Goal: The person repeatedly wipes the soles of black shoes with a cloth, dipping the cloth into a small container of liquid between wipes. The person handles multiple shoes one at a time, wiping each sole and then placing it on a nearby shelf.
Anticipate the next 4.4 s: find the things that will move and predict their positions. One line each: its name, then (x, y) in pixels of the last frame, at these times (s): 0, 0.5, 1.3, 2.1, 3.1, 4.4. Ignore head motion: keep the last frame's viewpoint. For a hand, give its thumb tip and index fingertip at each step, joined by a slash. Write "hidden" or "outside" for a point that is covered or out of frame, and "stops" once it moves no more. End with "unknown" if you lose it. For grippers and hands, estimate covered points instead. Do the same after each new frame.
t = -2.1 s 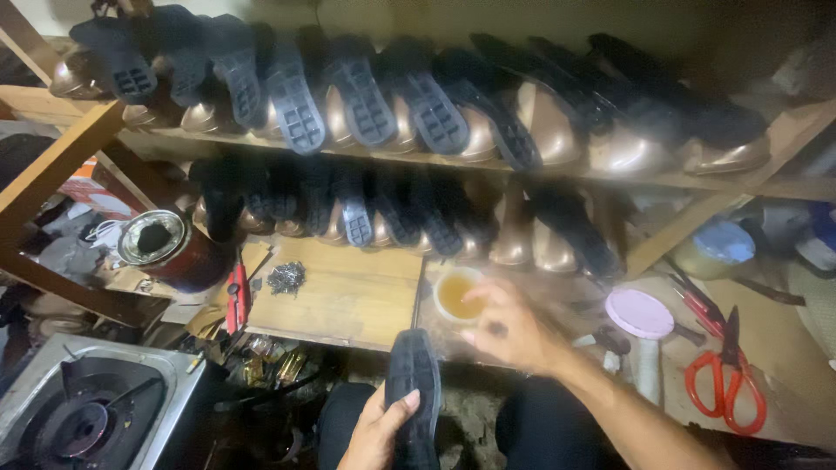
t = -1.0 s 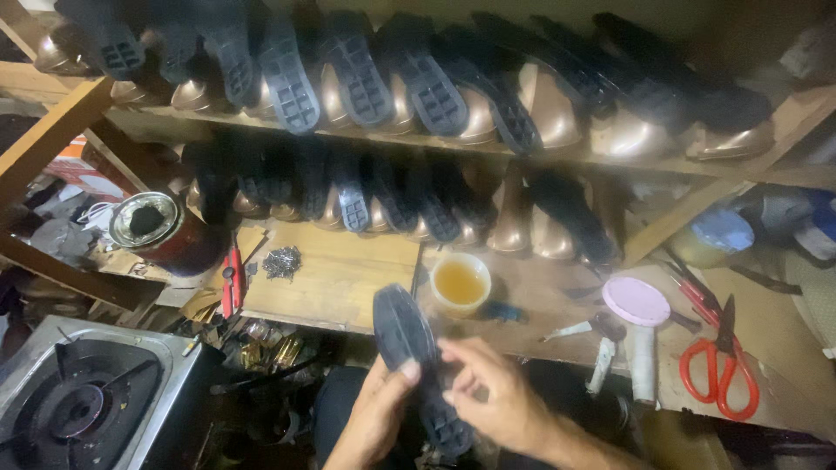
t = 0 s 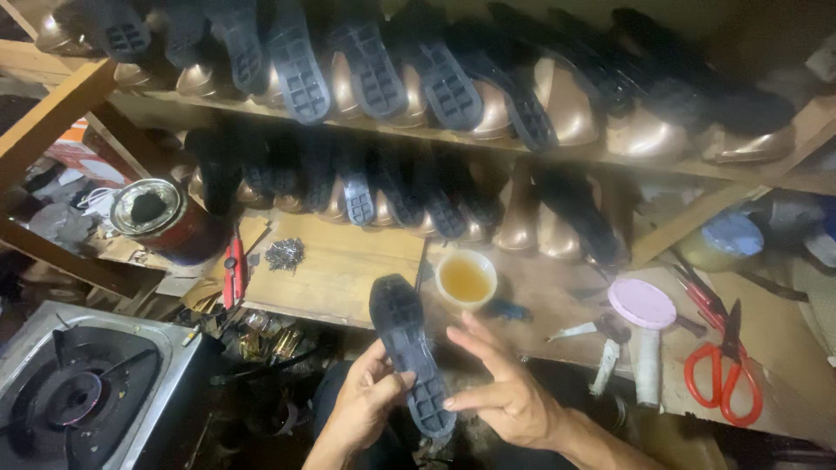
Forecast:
black shoe sole: (413, 355) (401, 343) (449, 393) (429, 387) (417, 378) (423, 350)
left hand: (410, 378)/(420, 342) (398, 353)/(398, 325) (401, 398)/(434, 364) (418, 385)/(426, 345) (405, 362)/(410, 332) (428, 377)/(430, 334)
right hand: (466, 403)/(446, 413) (465, 392)/(450, 379) (476, 341)/(471, 281) (468, 330)/(470, 326) (478, 336)/(461, 342) (462, 391)/(453, 351)

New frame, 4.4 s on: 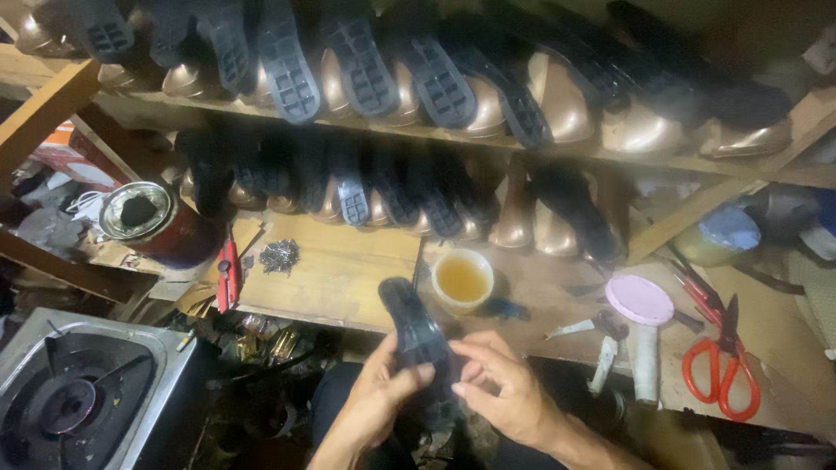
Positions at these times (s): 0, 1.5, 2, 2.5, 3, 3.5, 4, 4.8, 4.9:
black shoe sole: (421, 350) (408, 340) (463, 436) (508, 205) (514, 197) (504, 198) stops
black shoe sole: (577, 213) (577, 213) (577, 213) (577, 213) (577, 213) (577, 213) (585, 204) (369, 358) (377, 377)
left hand: (426, 376)/(427, 333) (418, 356)/(408, 315) (416, 461)/(451, 422) (393, 371)/(384, 339) (407, 390)/(408, 368) (405, 396)/(409, 373) (405, 394)/(411, 372) (369, 337)/(387, 338) (371, 352)/(385, 350)
right hand: (460, 390)/(451, 350) (462, 399)/(441, 398) (510, 414)/(451, 374) (504, 241)/(530, 189) (498, 217)/(516, 172) (545, 223)/(561, 190) (571, 248)/(575, 205) (451, 386)/(447, 344) (447, 336)/(449, 306)

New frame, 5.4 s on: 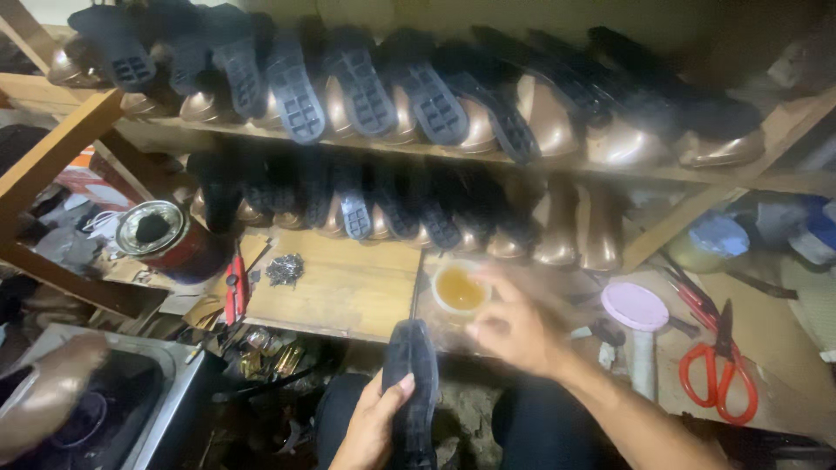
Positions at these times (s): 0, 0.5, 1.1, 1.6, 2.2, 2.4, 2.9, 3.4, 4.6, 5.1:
black shoe sole: (411, 394) (429, 391) (425, 365) (417, 369) (425, 376) (419, 378) (410, 369) (424, 358) (444, 414) (430, 405)
left hand: (405, 382)/(415, 362) (424, 375)/(436, 356) (431, 385)/(429, 350) (423, 401)/(425, 359) (420, 390)/(433, 356) (406, 377)/(420, 358) (411, 388)/(416, 344) (419, 376)/(427, 341) (443, 421)/(450, 368) (417, 399)/(431, 357)
right hand: (471, 333)/(476, 332) (470, 381)/(443, 366) (453, 389)/(445, 343) (469, 351)/(457, 337) (461, 392)/(443, 396) (470, 343)/(452, 332) (467, 325)/(479, 332) (478, 386)/(454, 384) (451, 359)/(438, 318) (465, 317)/(481, 320)

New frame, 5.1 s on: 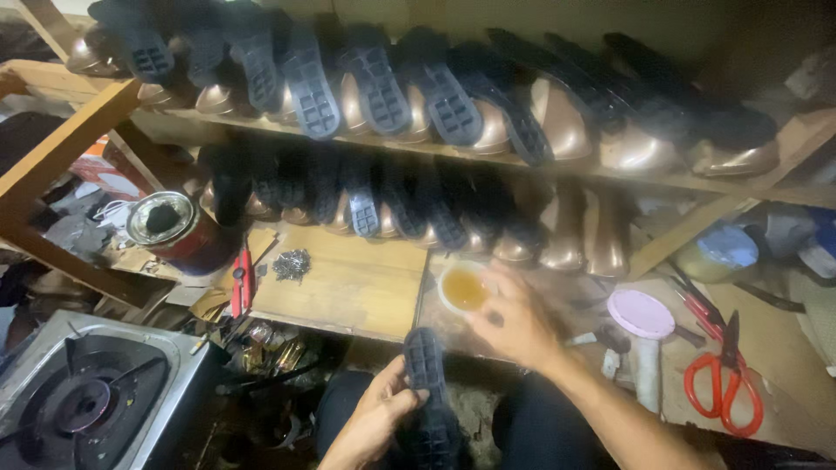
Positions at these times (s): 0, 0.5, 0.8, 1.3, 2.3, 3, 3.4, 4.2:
black shoe sole: (434, 405) (436, 397) (430, 374) (421, 378) (414, 365) (422, 359) (402, 339) (452, 430)
left hand: (418, 399)/(433, 358) (427, 386)/(435, 346) (427, 386)/(430, 343) (420, 401)/(418, 342) (419, 401)/(414, 345) (426, 395)/(417, 323) (419, 366)/(394, 315) (393, 460)/(426, 424)
right hand: (469, 319)/(484, 323) (472, 379)/(442, 376) (458, 390)/(444, 344) (469, 343)/(465, 338) (470, 330)/(479, 329) (471, 373)/(446, 358) (463, 392)/(445, 379) (508, 424)/(456, 374)

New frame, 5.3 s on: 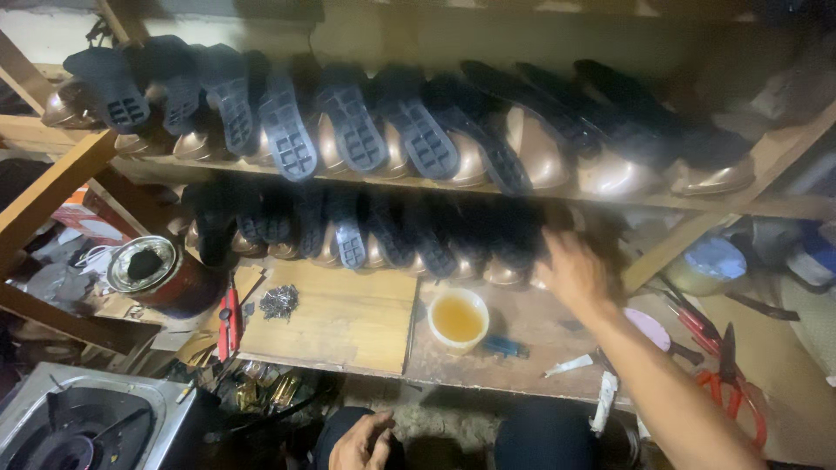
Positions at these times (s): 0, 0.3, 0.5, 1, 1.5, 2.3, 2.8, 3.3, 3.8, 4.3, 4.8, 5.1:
black shoe sole: (111, 89) (111, 89) (111, 89) (111, 89) (111, 87) (273, 364) (387, 438) (425, 449) (420, 432) (421, 419) (423, 416) (408, 405)
left hand: (388, 428)/(391, 405) (395, 420)/(396, 401) (383, 398)/(388, 411) (190, 245)/(203, 232) (126, 85)/(115, 81) (282, 382)/(261, 357) (382, 427)/(378, 410) (422, 428)/(430, 403) (408, 401)/(415, 383) (425, 427)/(431, 398) (418, 418)/(427, 395) (402, 392)/(412, 377)
right hand: (535, 265)/(545, 225) (535, 275)/(549, 239) (533, 335)/(539, 303) (527, 346)/(538, 319) (513, 352)/(526, 319) (524, 344)/(535, 318) (455, 357)/(457, 316) (478, 416)/(461, 403) (471, 452)/(448, 448) (460, 363)/(461, 330) (469, 422)/(436, 400) (471, 453)/(454, 412)

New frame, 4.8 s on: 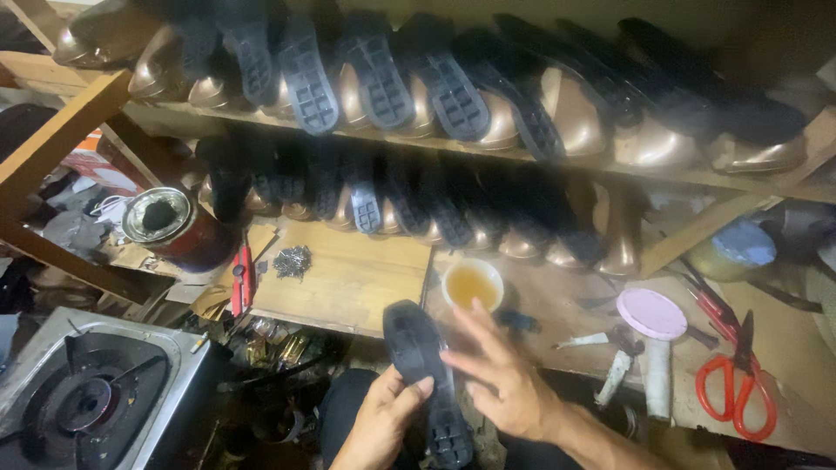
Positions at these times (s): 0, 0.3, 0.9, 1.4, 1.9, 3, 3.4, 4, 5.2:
black shoe sole: (428, 383) (415, 371) (424, 384) (426, 373) (429, 363) (457, 389) (439, 402) (438, 391) (430, 363)
left hand: (424, 384)/(433, 363) (409, 358)/(419, 344) (421, 404)/(430, 356) (426, 392)/(432, 353) (426, 378)/(431, 347) (438, 400)/(428, 348) (433, 388)/(436, 358) (423, 378)/(438, 348) (430, 388)/(434, 351)
right hand: (473, 391)/(443, 368) (474, 420)/(460, 381) (466, 402)/(448, 364) (481, 399)/(455, 397) (479, 383)/(462, 375) (474, 371)/(455, 323) (460, 326)/(465, 288) (472, 314)/(484, 307) (456, 385)/(443, 341)

